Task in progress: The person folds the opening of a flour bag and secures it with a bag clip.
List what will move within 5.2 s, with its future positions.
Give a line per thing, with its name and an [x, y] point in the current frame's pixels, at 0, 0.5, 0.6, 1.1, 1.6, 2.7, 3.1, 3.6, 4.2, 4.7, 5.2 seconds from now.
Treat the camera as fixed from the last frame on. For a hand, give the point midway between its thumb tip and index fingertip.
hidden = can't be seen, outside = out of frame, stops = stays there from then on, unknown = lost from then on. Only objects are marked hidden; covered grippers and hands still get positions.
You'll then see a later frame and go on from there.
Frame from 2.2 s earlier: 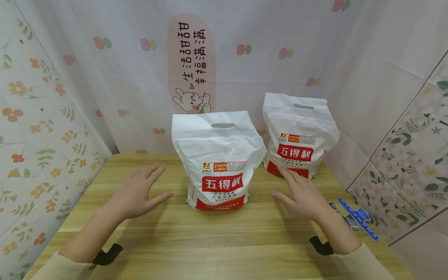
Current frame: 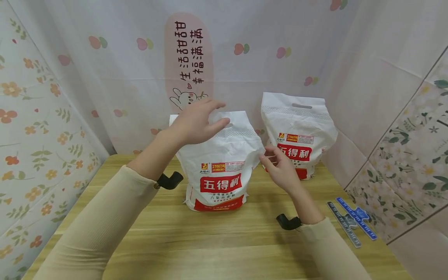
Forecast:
left hand: [230, 113] [229, 119] [229, 120] [232, 116] [232, 117] [232, 120] [235, 127] [237, 135] [235, 133] stops
right hand: [263, 154] [256, 156] [256, 156] [257, 154] [257, 156] [260, 158] [263, 158] [259, 158] [255, 158] stops

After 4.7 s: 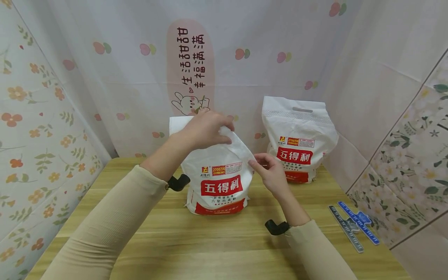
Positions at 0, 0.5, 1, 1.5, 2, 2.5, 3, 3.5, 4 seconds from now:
right hand: [253, 160] [254, 160] [251, 156] [251, 154] [246, 147] [247, 147] [250, 153] [252, 157] [252, 158]

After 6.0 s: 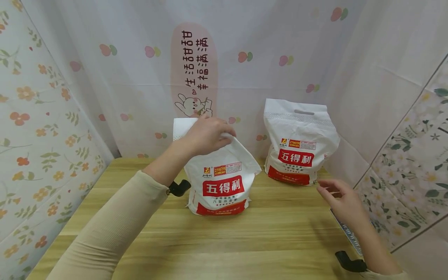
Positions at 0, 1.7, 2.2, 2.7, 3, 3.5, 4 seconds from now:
black and white bag clip: [351, 236] hidden hidden [332, 227] [327, 228] [320, 207] [310, 176]

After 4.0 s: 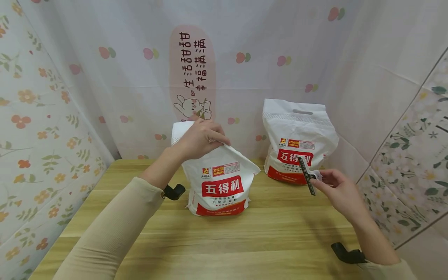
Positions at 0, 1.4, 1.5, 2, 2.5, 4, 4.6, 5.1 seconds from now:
black and white bag clip: [308, 176] [259, 156] [254, 156] [245, 156] [239, 154] [241, 154] stops
left hand: [228, 145] [225, 145] [225, 145] [225, 145] [225, 143] [227, 142] [232, 140] [235, 134]
right hand: [317, 177] [270, 161] [267, 161] [258, 162] [252, 159] [258, 155] [260, 168] [259, 170]

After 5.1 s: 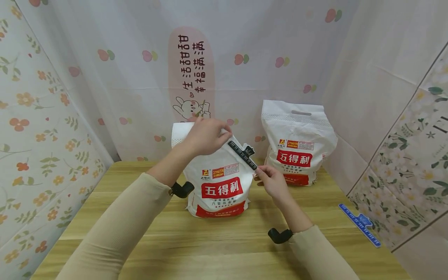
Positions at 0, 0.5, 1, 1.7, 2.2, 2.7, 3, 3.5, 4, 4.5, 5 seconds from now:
left hand: [233, 135] [226, 131] [228, 127] [227, 126] [214, 127] [199, 121] [177, 128] [181, 142] [183, 152] [190, 171] [188, 170]

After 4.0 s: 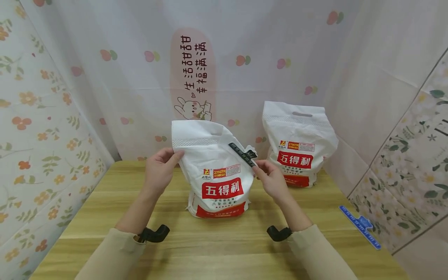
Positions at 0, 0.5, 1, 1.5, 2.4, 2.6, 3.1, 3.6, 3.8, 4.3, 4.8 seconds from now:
white and red flour bag: [216, 170] [217, 170] [216, 169] [216, 169] [217, 170] [217, 169] [217, 169] [216, 169] [216, 169] [211, 167] [205, 165]
black and white bag clip: [243, 154] [245, 156] [244, 157] [244, 158] [245, 157] [245, 157] [245, 158] [244, 157] [243, 156] [239, 154] [232, 150]
left hand: [184, 153] [191, 171] [189, 171] [191, 173] [216, 188] [216, 188] [215, 190] [215, 189] [214, 189] [211, 187] [206, 185]
right hand: [255, 165] [256, 174] [257, 175] [258, 174] [238, 183] [238, 184] [238, 185] [238, 185] [237, 185] [233, 182] [227, 179]

